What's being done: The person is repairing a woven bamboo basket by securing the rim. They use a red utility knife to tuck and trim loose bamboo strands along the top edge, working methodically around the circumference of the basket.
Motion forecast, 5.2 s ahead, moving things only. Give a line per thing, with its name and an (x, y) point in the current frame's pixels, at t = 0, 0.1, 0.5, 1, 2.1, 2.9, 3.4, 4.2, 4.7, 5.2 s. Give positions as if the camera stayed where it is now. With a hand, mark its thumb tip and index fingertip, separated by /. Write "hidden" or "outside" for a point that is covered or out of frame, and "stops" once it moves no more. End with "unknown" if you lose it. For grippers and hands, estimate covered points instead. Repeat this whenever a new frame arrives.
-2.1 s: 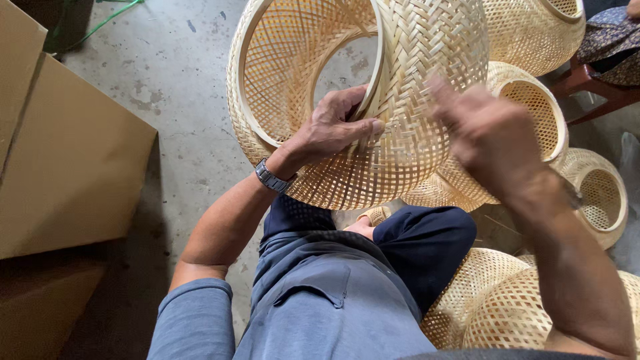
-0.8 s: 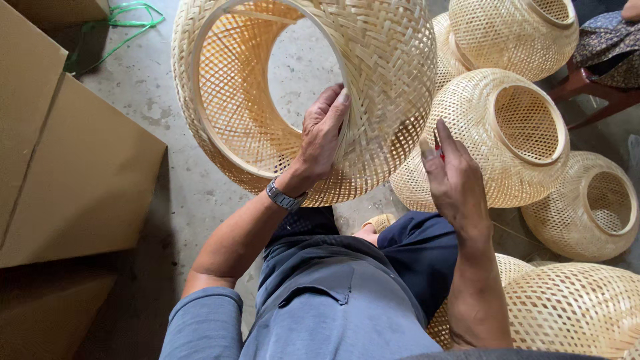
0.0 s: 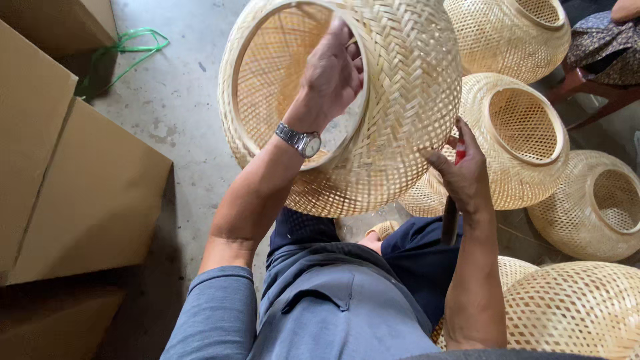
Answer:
round woven bamboo basket: (340, 92) (348, 83) (369, 76) (346, 93) (345, 99) (345, 100) (343, 100) (335, 100) stops
red utility knife with long dark handle: (456, 180) (456, 187) (446, 204) (414, 237) (455, 180) (476, 159) (476, 152) (475, 166) (471, 163) (472, 157)
left hand: (338, 17)/(370, 14) (364, 27)/(381, 16) (376, 54)/(393, 40) (370, 78)/(369, 42) (367, 130)/(375, 87) (366, 148)/(377, 90) (366, 150)/(378, 91) (356, 146)/(369, 87) (353, 144)/(370, 85) (355, 146)/(377, 91)
right hand: (427, 154)/(454, 115) (425, 160)/(455, 124) (425, 174)/(457, 151) (427, 195)/(417, 195) (395, 180)/(383, 151) (409, 160)/(429, 151) (420, 152)/(430, 146) (406, 151)/(421, 151) (397, 154)/(407, 145) (411, 154)/(421, 153)

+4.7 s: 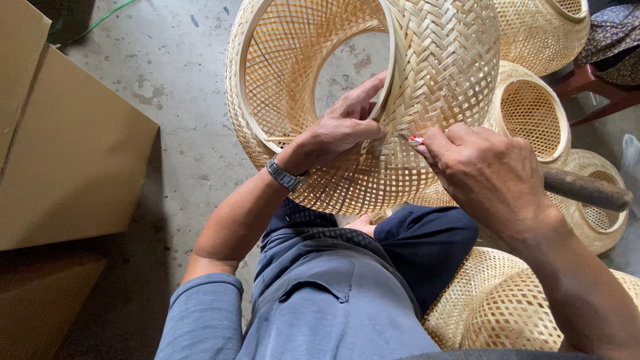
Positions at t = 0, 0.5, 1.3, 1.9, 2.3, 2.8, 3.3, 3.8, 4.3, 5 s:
round woven bamboo basket: (362, 80) (361, 83) (364, 85) (363, 84) (365, 85) (363, 61) (367, 77) (396, 87) (425, 75) (383, 80)
red utility knife with long dark handle: (508, 166) (508, 159) (522, 153) (518, 167) (536, 136) (484, 168) (507, 149) (506, 180) (504, 198) (451, 209)
left hand: (377, 133)/(401, 68) (378, 135)/(407, 75) (391, 135)/(405, 80) (389, 134)/(402, 81) (389, 135)/(403, 101) (395, 142)/(403, 103) (393, 147)/(405, 114) (419, 37)/(438, 25) (439, 70)/(456, 58) (405, 126)/(412, 56)
right hand: (427, 149)/(437, 139) (439, 149)/(450, 149) (435, 151)/(458, 148) (438, 152)/(456, 152) (504, 117)/(528, 94) (464, 140)/(492, 105) (503, 117)/(502, 91) (498, 149)/(523, 113) (497, 176)/(522, 142) (440, 192)/(464, 164)

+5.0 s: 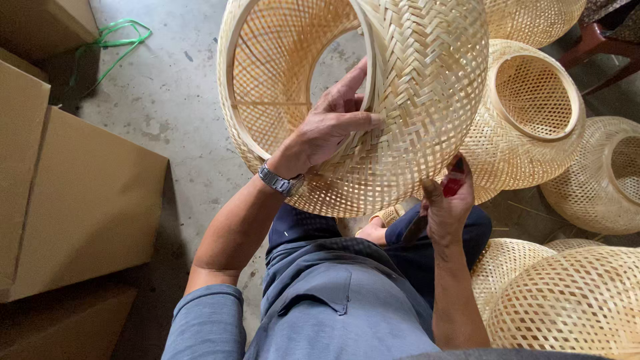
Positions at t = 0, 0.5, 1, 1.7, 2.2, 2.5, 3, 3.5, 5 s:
round woven bamboo basket: (353, 80) (338, 84) (335, 84) (323, 79) (318, 80) (316, 82) (320, 82) (323, 80) (319, 84)
red utility knife with long dark handle: (442, 198) (422, 210) (456, 170) (438, 173) (440, 170) (452, 170) (451, 172) (442, 176) (451, 170)
left hand: (377, 122)/(376, 54) (366, 138)/(366, 67) (368, 138)/(367, 72) (362, 126)/(358, 66) (353, 123)/(352, 66) (348, 121)/(346, 65) (355, 122)/(352, 66) (361, 126)/(362, 70) (358, 136)/(357, 77)
right hand: (427, 183)/(452, 152) (419, 186)/(426, 164) (436, 160)/(445, 129) (401, 165)/(417, 118) (402, 156)/(422, 108) (413, 149)/(433, 107) (410, 156)/(429, 112) (402, 160)/(421, 112) (389, 158)/(409, 133)

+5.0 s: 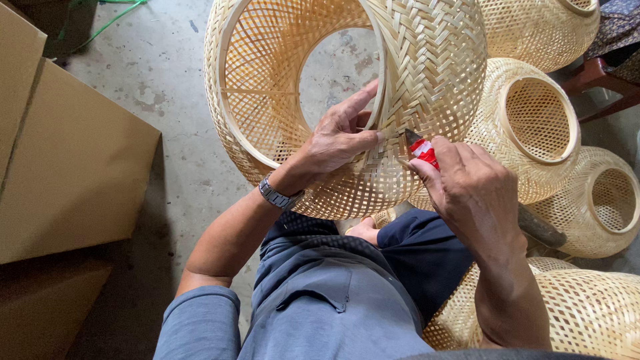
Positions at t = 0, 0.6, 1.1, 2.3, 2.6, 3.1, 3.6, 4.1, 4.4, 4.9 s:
red utility knife with long dark handle: (475, 184) (474, 184) (464, 196) (470, 191) (472, 193) (472, 146) (466, 152) stops
left hand: (380, 138)/(385, 77) (375, 136)/(384, 79) (375, 132)/(379, 78) (389, 138)/(396, 106) (390, 140)/(399, 109) (385, 151)/(402, 114) (382, 153)/(398, 105) stops
right hand: (412, 165)/(435, 142) (405, 165)/(427, 150) (410, 177)/(429, 142) (405, 173)/(414, 143) (409, 175)/(415, 147) (415, 157)/(408, 142) (418, 163)/(404, 143) (421, 160)/(405, 139) (420, 159)/(408, 134) (418, 153)/(405, 131)

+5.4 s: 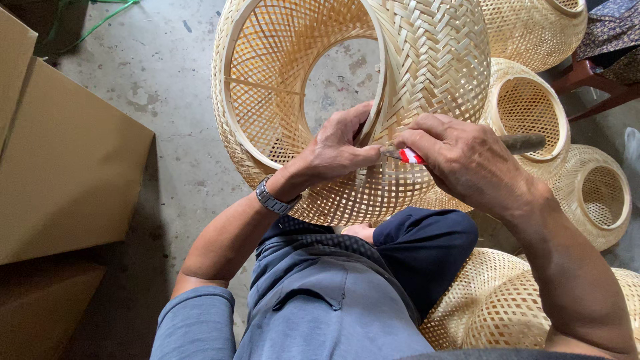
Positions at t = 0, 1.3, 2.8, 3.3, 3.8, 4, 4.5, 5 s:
round woven bamboo basket: (350, 87) (349, 81) (374, 95) (393, 62) (368, 69) (371, 69) stops
red utility knife with long dark handle: (460, 150) (469, 175) (474, 186) (460, 192) (459, 210) (486, 196) (486, 173) (507, 178)
left hand: (387, 151)/(399, 111) (392, 124)/(391, 105) outside/(414, 23) (398, 24)/(418, 39) (386, 34)/(404, 27) (393, 49)/(407, 26) (398, 123)/(396, 74) (394, 145)/(394, 86)
right hand: (408, 154)/(400, 138) (450, 147)/(475, 112) (474, 163)/(489, 123) (439, 172)/(483, 133) (483, 164)/(472, 150) (486, 162)/(476, 162) (455, 147)/(498, 97) (474, 150)/(475, 133)

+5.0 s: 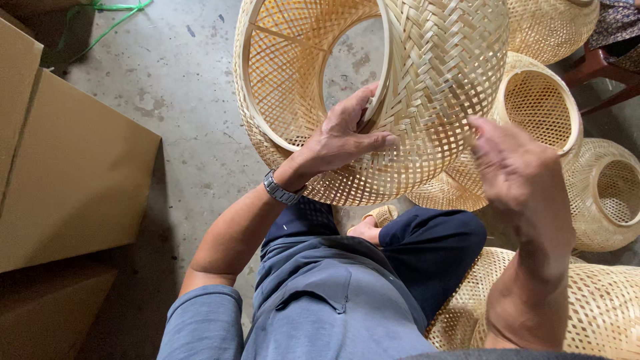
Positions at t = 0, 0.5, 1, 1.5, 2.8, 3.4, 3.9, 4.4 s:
round woven bamboo basket: (370, 70) (370, 74) (371, 75) (369, 75) (368, 72) (363, 69) (365, 68) (346, 57)
red utility knife with long dark handle: (510, 170) (500, 179) (498, 180) (495, 178) (490, 176) (489, 180) (461, 170) (442, 167)
left hand: (394, 141)/(393, 82) (391, 144)/(397, 92) (392, 145)/(395, 87) (392, 147)/(398, 95) (389, 138)/(394, 103) (389, 138)/(395, 103) (388, 128)/(387, 106) (391, 119)/(388, 101)
right hand: (474, 143)/(476, 126) (433, 169)/(436, 133) (421, 176)/(421, 148) (423, 170)/(418, 145) (418, 167)/(411, 138) (418, 158)/(416, 139) (426, 153)/(438, 109) (412, 148)/(424, 97)

